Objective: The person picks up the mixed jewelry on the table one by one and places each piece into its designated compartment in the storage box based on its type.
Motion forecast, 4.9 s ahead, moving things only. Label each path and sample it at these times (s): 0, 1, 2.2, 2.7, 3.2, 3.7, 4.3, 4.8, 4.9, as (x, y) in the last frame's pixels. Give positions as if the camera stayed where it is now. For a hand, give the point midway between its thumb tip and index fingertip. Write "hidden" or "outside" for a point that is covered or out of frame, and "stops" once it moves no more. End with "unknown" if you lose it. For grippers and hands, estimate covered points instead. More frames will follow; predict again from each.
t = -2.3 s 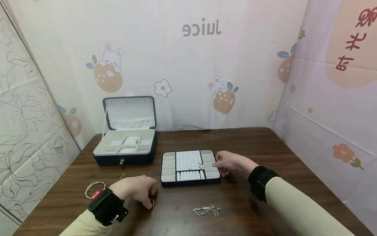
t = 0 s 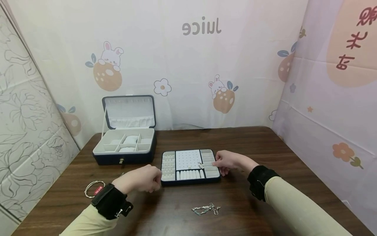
left hand: (163, 189) (174, 176) (184, 172) (186, 173) (186, 174) stops

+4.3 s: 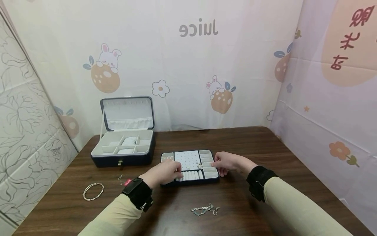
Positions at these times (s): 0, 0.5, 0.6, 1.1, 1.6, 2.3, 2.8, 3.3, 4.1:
left hand: (186, 177) (183, 177) (183, 177) (184, 176) (184, 176) (184, 176) (184, 176) (182, 174) (147, 141)

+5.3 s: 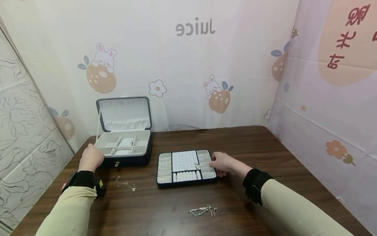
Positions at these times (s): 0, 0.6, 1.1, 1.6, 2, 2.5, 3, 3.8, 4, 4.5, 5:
navy jewelry tray with white compartments: (186, 168) (187, 168) (193, 166) (198, 157) (199, 153) (198, 147) (197, 145) (192, 142) (190, 142) (186, 140) (183, 139)
navy jewelry box with lid: (123, 142) (123, 142) (124, 143) (125, 142) (126, 142) (127, 142) (130, 142) (153, 142) (157, 143) (165, 145) (172, 147)
right hand: (217, 165) (219, 166) (224, 164) (230, 158) (231, 153) (231, 149) (230, 147) (226, 144) (225, 143) (221, 142) (218, 140)

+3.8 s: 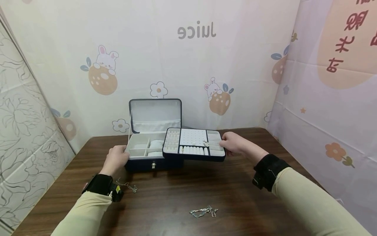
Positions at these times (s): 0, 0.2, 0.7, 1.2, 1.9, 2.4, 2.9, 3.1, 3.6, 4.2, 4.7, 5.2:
navy jewelry tray with white compartments: (194, 144) (192, 143) (187, 142) (185, 141) (183, 143) (183, 145) (184, 145) (185, 144) (184, 147) (184, 151) stops
navy jewelry box with lid: (154, 144) (158, 144) (167, 146) (173, 148) (181, 151) (183, 153) stops
left hand: (132, 152) (137, 153) (144, 156) (150, 158) (158, 162) (161, 164) (163, 157) (163, 156) (161, 157) (160, 157) (161, 158) (162, 160)
right hand: (227, 145) (225, 145) (222, 143) (219, 142) (218, 143) (217, 145) (218, 145) (218, 145) (218, 147) (217, 148) stops

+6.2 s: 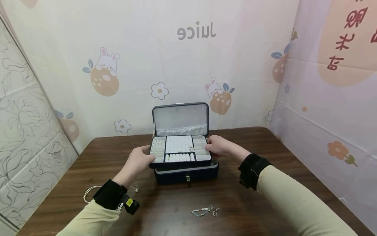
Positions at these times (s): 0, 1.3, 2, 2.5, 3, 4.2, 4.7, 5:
navy jewelry tray with white compartments: (180, 150) (158, 144) (127, 147) (116, 154) (112, 158) hidden hidden (110, 162)
left hand: (155, 153) (130, 151) (99, 158) (89, 161) (85, 164) unknown
right hand: (213, 150) (204, 147) (209, 149) (213, 151) (212, 158) (212, 208) stops

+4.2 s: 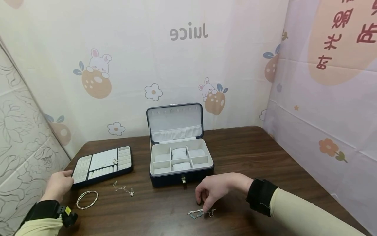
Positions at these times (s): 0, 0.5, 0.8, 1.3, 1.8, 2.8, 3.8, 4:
silver chain bracelet: (201, 213) (201, 213) (201, 213) (200, 211) (199, 210) (195, 194) (184, 162) (183, 166)
right hand: (208, 209) (208, 211) (209, 211) (210, 209) (211, 207) (203, 191) (190, 159) (189, 158)

